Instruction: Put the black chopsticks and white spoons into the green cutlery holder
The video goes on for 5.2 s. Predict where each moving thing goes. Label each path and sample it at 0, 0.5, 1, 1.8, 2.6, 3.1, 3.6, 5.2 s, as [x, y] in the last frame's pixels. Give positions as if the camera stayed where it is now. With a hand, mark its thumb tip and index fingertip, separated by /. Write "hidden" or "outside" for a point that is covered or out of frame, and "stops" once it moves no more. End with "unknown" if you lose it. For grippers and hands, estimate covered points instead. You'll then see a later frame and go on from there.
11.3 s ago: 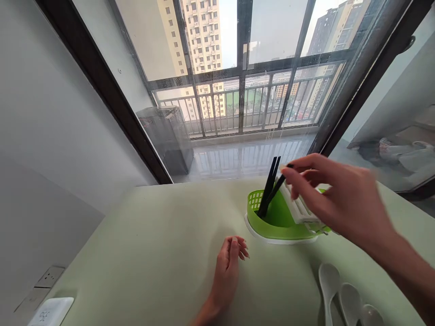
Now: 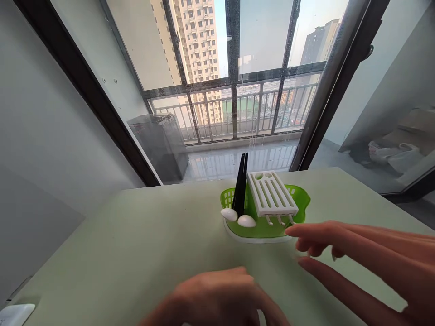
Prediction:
white spoon: [247, 221] [247, 221] [247, 221] [247, 221] [247, 221] [247, 221] [247, 221] [286, 203]
white spoon: [230, 215] [230, 215] [230, 215] [230, 215] [230, 215] [230, 215] [230, 215] [269, 198]
white spoon: [261, 318] [224, 223] [225, 217] [208, 180] [217, 200] [220, 203] [224, 205] [258, 189]
green cutlery holder: [264, 211] [264, 211] [264, 211] [264, 211] [264, 211] [264, 211] [264, 211] [285, 199]
left hand: outside [231, 221]/[232, 224] [236, 213]/[236, 217] [171, 181]/[194, 181] [222, 201]/[220, 198] [225, 204]/[225, 201] [209, 194]/[213, 194] [245, 227]/[249, 214]

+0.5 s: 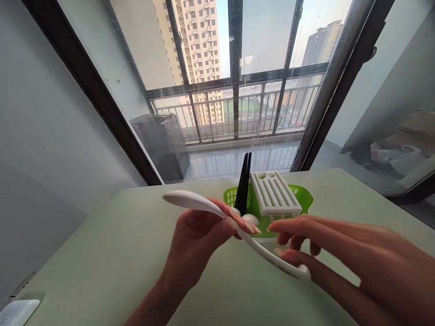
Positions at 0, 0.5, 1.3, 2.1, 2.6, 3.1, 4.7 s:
white spoon: [251, 219] [251, 219] [251, 219] [251, 219] [251, 219] [251, 219] [290, 202]
white spoon: [235, 212] [235, 212] [235, 212] [235, 212] [235, 212] [235, 212] [272, 197]
white spoon: [230, 220] [229, 215] [213, 178] [220, 199] [223, 202] [228, 203] [261, 189]
green cutlery holder: [267, 206] [267, 206] [267, 206] [267, 206] [267, 206] [267, 206] [289, 198]
left hand: [237, 218]/[237, 221] [241, 210]/[241, 214] [178, 178]/[198, 179] [226, 200]/[223, 197] [228, 203]/[228, 200] [213, 192]/[216, 192] [249, 225]/[253, 212]

